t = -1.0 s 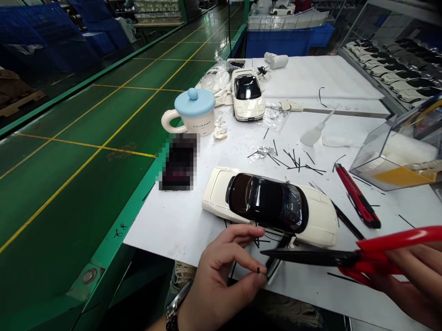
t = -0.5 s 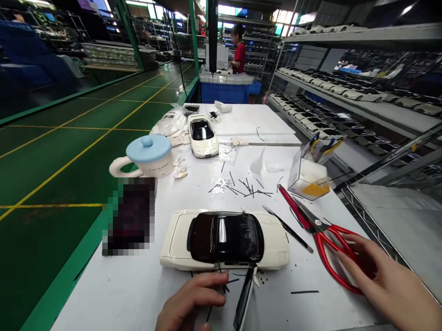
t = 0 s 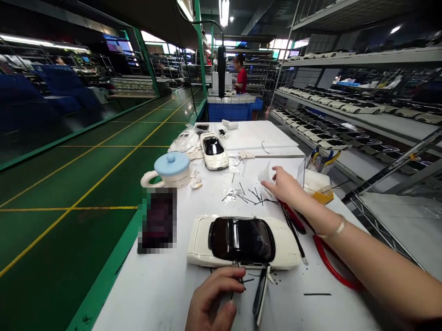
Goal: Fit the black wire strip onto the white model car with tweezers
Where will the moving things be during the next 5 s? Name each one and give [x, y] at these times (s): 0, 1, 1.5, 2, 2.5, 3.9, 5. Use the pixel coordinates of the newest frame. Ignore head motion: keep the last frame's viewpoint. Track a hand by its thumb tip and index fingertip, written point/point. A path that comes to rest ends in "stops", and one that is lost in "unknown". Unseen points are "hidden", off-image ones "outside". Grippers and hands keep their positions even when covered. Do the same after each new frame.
translucent glue bottle: [264, 174] [286, 277] [276, 281] [276, 282] [321, 261] [259, 179] [259, 179]
black tweezers: [296, 235] [296, 235] [296, 235] [296, 235] [296, 235] [305, 251] [295, 253]
left hand: [237, 301]/[245, 293] [229, 296]/[241, 296] [230, 297]/[242, 294] [231, 299]/[243, 296] [231, 294]/[243, 296] [229, 297]/[242, 297] [237, 305]/[248, 302]
right hand: [265, 183]/[271, 174] [275, 280]/[275, 272] [266, 280]/[264, 272] [266, 282]/[264, 277] [315, 260]/[322, 253] [312, 238]/[304, 241] [267, 260]/[278, 258]

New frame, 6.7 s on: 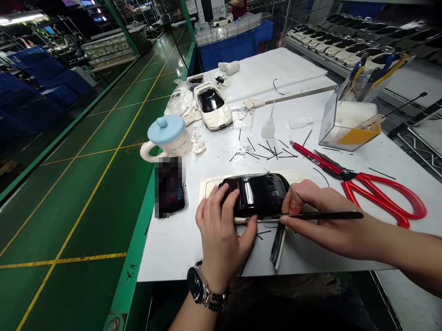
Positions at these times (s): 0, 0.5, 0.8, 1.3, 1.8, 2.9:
black tweezers: [318, 216] [314, 216] [317, 217] [311, 218] [308, 218] [301, 214]

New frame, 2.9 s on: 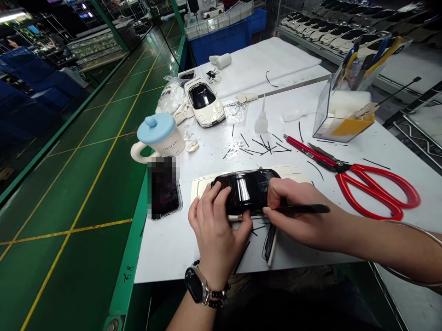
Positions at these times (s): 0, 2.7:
black tweezers: [294, 210] [353, 239]
left hand: [241, 211]/[229, 190] [228, 242]/[223, 200]
right hand: [274, 208]/[282, 212] [298, 224]/[297, 224]

